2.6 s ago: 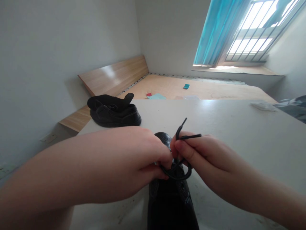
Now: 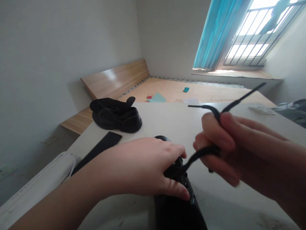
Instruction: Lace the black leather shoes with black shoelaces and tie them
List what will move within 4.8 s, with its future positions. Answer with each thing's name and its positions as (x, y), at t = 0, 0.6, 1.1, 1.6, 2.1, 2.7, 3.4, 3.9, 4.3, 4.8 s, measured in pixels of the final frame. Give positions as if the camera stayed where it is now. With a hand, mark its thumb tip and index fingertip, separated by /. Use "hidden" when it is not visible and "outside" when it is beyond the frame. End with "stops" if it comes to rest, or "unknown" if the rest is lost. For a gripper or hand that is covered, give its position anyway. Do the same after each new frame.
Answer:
black shoelace: (198, 153) (193, 130) (184, 131) (178, 142) (181, 150) (178, 147) (182, 142) (185, 141) (184, 151) (187, 170)
right hand: (214, 117)/(216, 159) (195, 102)/(198, 123) (195, 112)/(195, 131) (172, 150)/(178, 152) (171, 164)/(184, 166) (176, 150)/(181, 156) (190, 117)/(189, 137) (191, 124)/(199, 124) (190, 129)/(200, 134) (194, 157)/(181, 161)

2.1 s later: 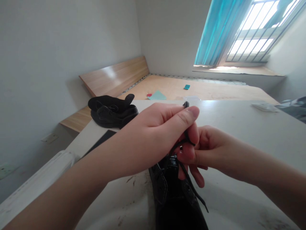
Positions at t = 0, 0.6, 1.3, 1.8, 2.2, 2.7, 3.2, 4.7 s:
black shoelace: (182, 150) (178, 148) (183, 142) (186, 141) (185, 152) (188, 172) (182, 170) (171, 168)
left hand: (208, 111)/(196, 145) (205, 107)/(193, 151) (199, 101)/(188, 147) (201, 104)/(183, 149) (194, 121)/(195, 154) (198, 121)/(178, 166) (158, 147)/(157, 140) (152, 156)/(146, 165)
right hand: (171, 165)/(185, 168) (177, 151)/(182, 157) (191, 115)/(190, 136) (193, 122)/(202, 123) (192, 127)/(203, 134) (195, 157)/(182, 161) (189, 155)/(185, 160) (199, 162)/(194, 178)

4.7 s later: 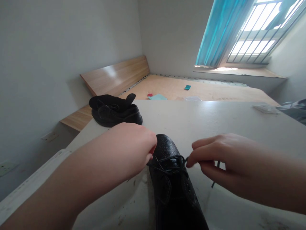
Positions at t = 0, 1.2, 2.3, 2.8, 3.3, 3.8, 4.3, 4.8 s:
black shoelace: (172, 168) (196, 161) (178, 160) (176, 159) (174, 161) (179, 164) (177, 165) (178, 156)
left hand: (153, 156)/(147, 165) (199, 169)/(179, 176) (164, 158)/(166, 148) (163, 168)/(157, 175) (150, 163)/(143, 176) (181, 170)/(178, 153) (169, 166)/(173, 168) (169, 145)/(153, 161)
right hand: (201, 163)/(196, 179) (174, 173)/(192, 172) (172, 166)/(173, 173) (171, 164)/(173, 173) (171, 165)/(169, 173) (180, 171)/(195, 182) (180, 176)/(191, 174) (189, 151)/(190, 159)

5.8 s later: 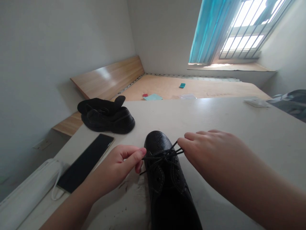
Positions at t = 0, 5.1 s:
black leather shoe: (109, 121) (152, 160)
black insole: (102, 105) (155, 143)
left hand: (145, 149)/(134, 172) (168, 187)/(161, 201)

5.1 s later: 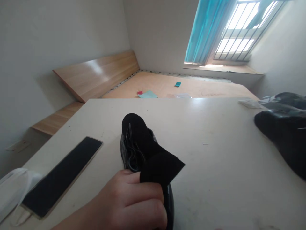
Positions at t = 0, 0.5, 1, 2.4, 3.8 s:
black leather shoe: (146, 176) (150, 186) (143, 185) (144, 164) (172, 190)
black insole: (151, 157) (152, 165) (156, 169) (190, 161) (205, 168)
black shoelace: (133, 153) (134, 154) (129, 145) (125, 144) (105, 156)

